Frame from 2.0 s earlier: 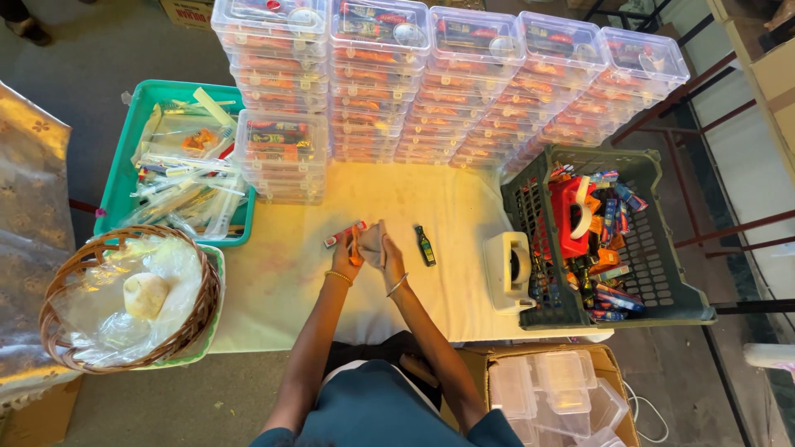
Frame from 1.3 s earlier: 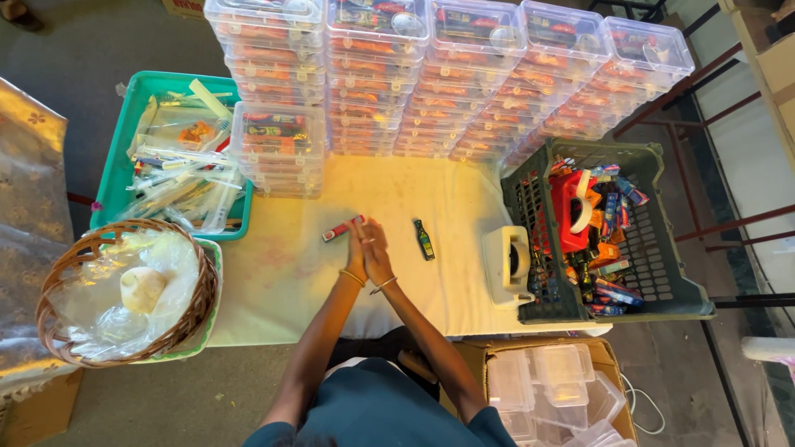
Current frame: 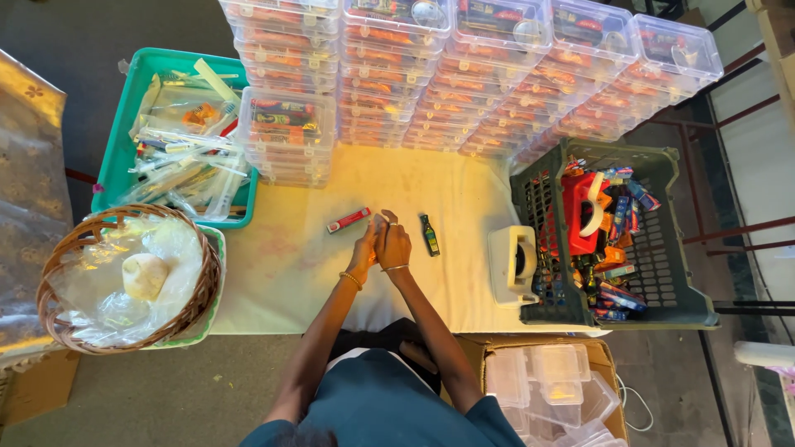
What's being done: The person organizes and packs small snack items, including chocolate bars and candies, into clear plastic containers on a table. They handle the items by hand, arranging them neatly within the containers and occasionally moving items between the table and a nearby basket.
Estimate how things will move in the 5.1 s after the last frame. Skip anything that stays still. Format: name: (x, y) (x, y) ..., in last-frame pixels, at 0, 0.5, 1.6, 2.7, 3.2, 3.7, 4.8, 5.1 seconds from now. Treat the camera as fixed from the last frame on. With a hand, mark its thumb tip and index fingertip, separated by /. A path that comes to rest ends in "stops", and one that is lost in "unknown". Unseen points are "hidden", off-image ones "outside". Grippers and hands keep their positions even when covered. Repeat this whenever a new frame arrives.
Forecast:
small orange packet: (371, 255) hidden (355, 245) (362, 257) (322, 236) (313, 237) stops
brown wiping cloth: (380, 223) (369, 226) (375, 226) (386, 240) (441, 238) (398, 257) (379, 241) (378, 261)
small dark green bottle: (430, 235) (430, 235) (430, 235) (430, 235) (425, 230) (394, 236) (364, 237) (373, 248)
left hand: (373, 221)/(388, 230) (347, 219)/(374, 218) (347, 218)/(367, 214) (369, 240)/(374, 237) (321, 231)/(309, 216) (372, 240)/(365, 226) (369, 234)/(370, 232) (376, 244)/(378, 237)
right hand: (380, 224)/(382, 214) (365, 237)/(369, 229) (369, 235)/(370, 220) (401, 256)/(400, 253) (428, 235)/(441, 228) (410, 234)/(408, 227) (376, 235)/(377, 227) (382, 235)/(384, 235)

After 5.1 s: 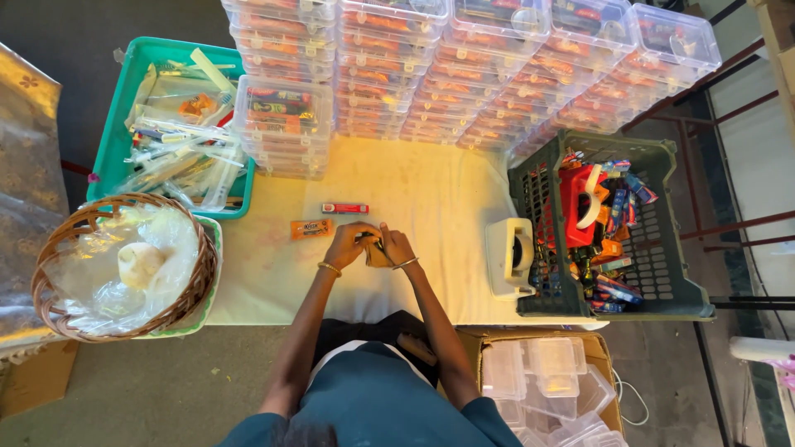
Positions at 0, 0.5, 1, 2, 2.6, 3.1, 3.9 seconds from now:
brown wiping cloth: (376, 253) (395, 226) (402, 220) (396, 219) (393, 239) stops
small dark green bottle: (371, 240) (380, 235) (388, 236) (361, 221) (378, 238) stops
left hand: (374, 236)/(377, 229) (368, 229)/(365, 239) (374, 227)/(373, 240) (364, 223)/(369, 223) (383, 240)/(384, 232) (369, 226)/(373, 226) (371, 234)/(376, 222)
right hand: (381, 228)/(382, 227) (394, 218)/(401, 219) (418, 215)/(413, 219) (399, 219)/(404, 213) (392, 226)/(393, 228) (395, 220)/(399, 232) (400, 215)/(396, 236)

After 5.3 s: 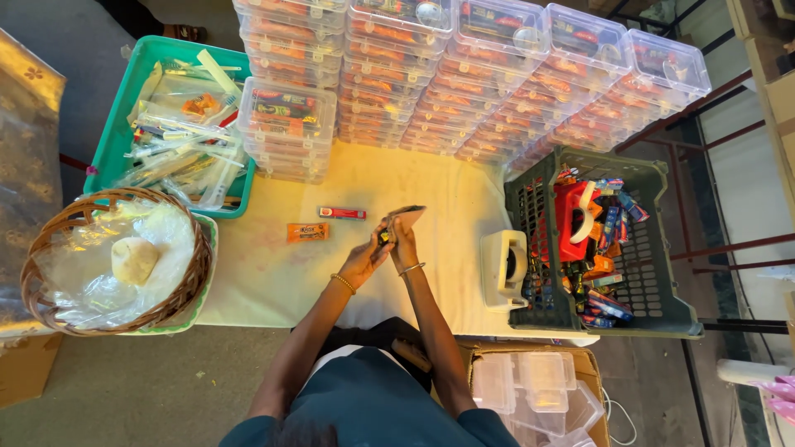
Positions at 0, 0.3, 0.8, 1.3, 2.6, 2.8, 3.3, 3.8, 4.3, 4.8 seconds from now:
brown wiping cloth: (405, 219) (395, 221) (400, 226) (405, 226) (386, 235) (390, 233) (381, 234) (375, 240) (378, 237) (399, 227)
small dark green bottle: (384, 235) (391, 216) (395, 223) (394, 231) (385, 249) (388, 252) (362, 224) (363, 240) (368, 235) (376, 235)
left hand: (374, 233)/(385, 235) (377, 234)/(381, 232) (386, 247)/(382, 233) (383, 238)/(380, 248) (362, 223)/(366, 216) (378, 231)/(382, 218) (362, 221)/(357, 217) (373, 236)/(363, 237) (366, 229)/(365, 223) (367, 233)/(368, 229)
right hand: (405, 217)/(395, 218) (392, 224)/(382, 230) (409, 219)/(394, 218) (412, 219)/(394, 221) (377, 244)/(376, 244) (387, 231)/(379, 240) (371, 247)/(382, 230) (365, 252)/(385, 241) (367, 246)/(368, 249) (388, 231)/(395, 229)

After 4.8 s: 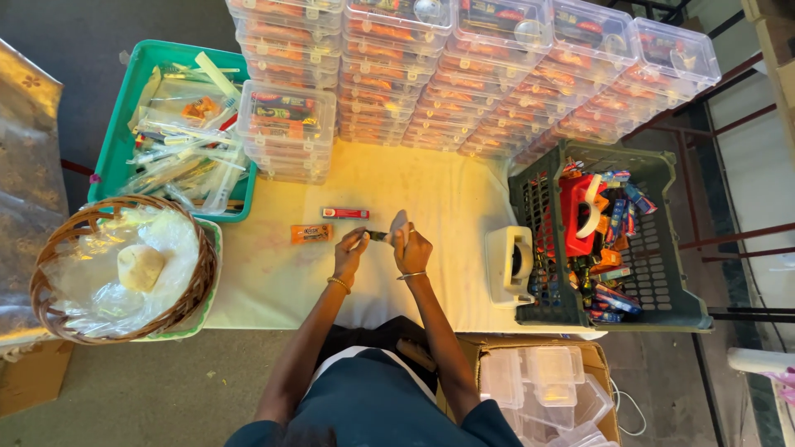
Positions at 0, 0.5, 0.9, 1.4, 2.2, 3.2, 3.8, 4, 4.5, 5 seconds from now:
brown wiping cloth: (399, 227) (398, 226) (402, 228) (449, 234) (436, 239) stops
small dark green bottle: (376, 236) (376, 233) (380, 236) (334, 231) (295, 244) stops
clear plastic bag: hidden hidden hidden hidden hidden (179, 284) (179, 273) (217, 238) (342, 238) (361, 246)
left hand: (367, 234)/(369, 229) (362, 230)/(368, 226) (363, 236)/(365, 228) (321, 237)/(318, 228) (67, 312)/(56, 308) (191, 284)/(164, 263) (165, 294)/(160, 265) (168, 287)/(169, 261) (318, 250)/(321, 242) (330, 247)/(335, 249)
right hand: (388, 232)/(395, 230) (389, 236)/(392, 235) (407, 223)/(404, 229) (444, 238)/(463, 238) (401, 246)/(404, 242) (193, 293)/(193, 289) (199, 283)/(194, 286) (270, 234)/(272, 232) (378, 250)/(379, 248) (394, 251)/(400, 251)

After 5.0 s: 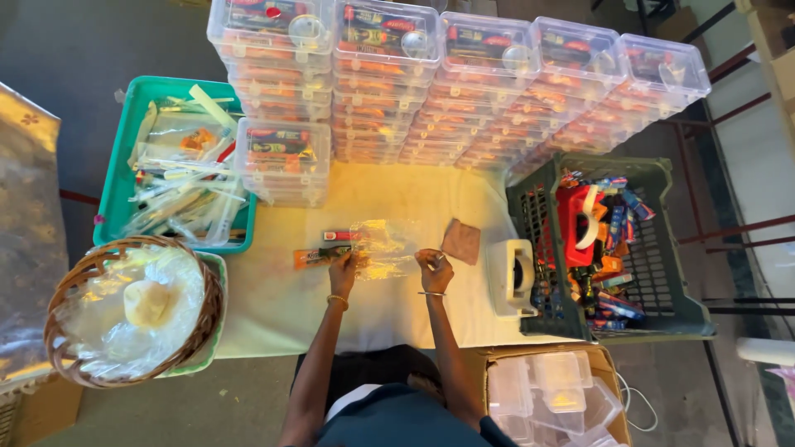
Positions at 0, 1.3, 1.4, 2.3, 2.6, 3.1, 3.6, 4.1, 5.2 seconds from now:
red toothpaste box: (347, 235) (347, 235) (347, 235) (347, 235) (347, 235) (347, 235) (342, 226) (365, 238) (402, 243)
clear plastic bag: (386, 248) (380, 252) (383, 251) (386, 261) (376, 259) (373, 257) (300, 240) (295, 249) (315, 248)
left hand: (356, 250)/(361, 252) (356, 239)/(357, 235) (358, 238)/(361, 234) (341, 229)/(349, 214) (346, 242)/(373, 227) (340, 245)/(371, 223) (278, 237)/(278, 217) (265, 247)/(281, 232) (289, 242)/(308, 231)
right hand: (419, 251)/(425, 250) (416, 249)/(400, 240) (411, 251)/(395, 238) (370, 253)/(367, 228) (359, 263)/(358, 229) (360, 253)/(354, 229) (361, 235)/(350, 221) (383, 248)/(383, 239) (423, 244)/(426, 233)

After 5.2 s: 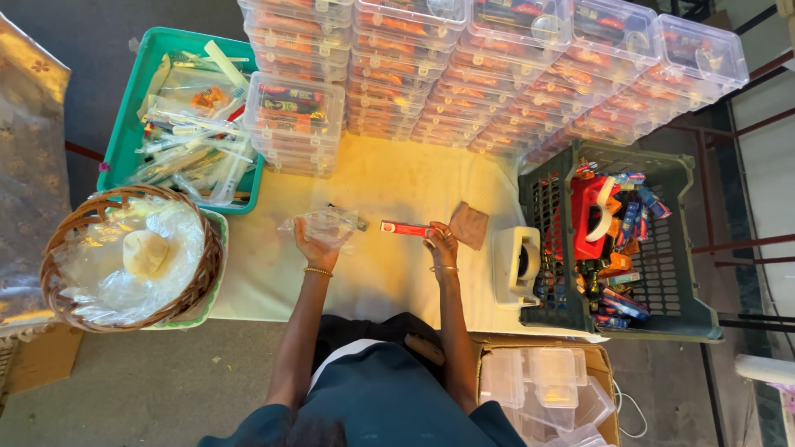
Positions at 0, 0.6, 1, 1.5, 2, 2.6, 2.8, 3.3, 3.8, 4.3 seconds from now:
red toothpaste box: (407, 230) (375, 224) (384, 219) (375, 233) (376, 233) (368, 224) (372, 229) (383, 228) (360, 214) (335, 205)
clear plastic bag: (319, 228) (343, 225) (378, 242) (372, 254) (374, 258) (370, 254) (372, 253) (383, 254) (363, 239) (347, 229)
left hand: (294, 220)/(313, 210) (324, 218)/(342, 204) (350, 229)/(360, 212) (338, 217)/(349, 216) (360, 231)/(361, 225) (350, 225)/(352, 225) (352, 229)/(352, 226) (364, 234)/(359, 215) (349, 227)/(343, 214) (320, 217)/(319, 213)
right hand: (428, 232)/(431, 222) (388, 241)/(401, 230) (398, 236)/(409, 226) (394, 243)/(403, 231) (395, 243)/(410, 235) (392, 243)/(408, 239) (391, 245)/(402, 222) (402, 240)/(416, 229) (410, 237)/(415, 235) (364, 238)/(359, 222)

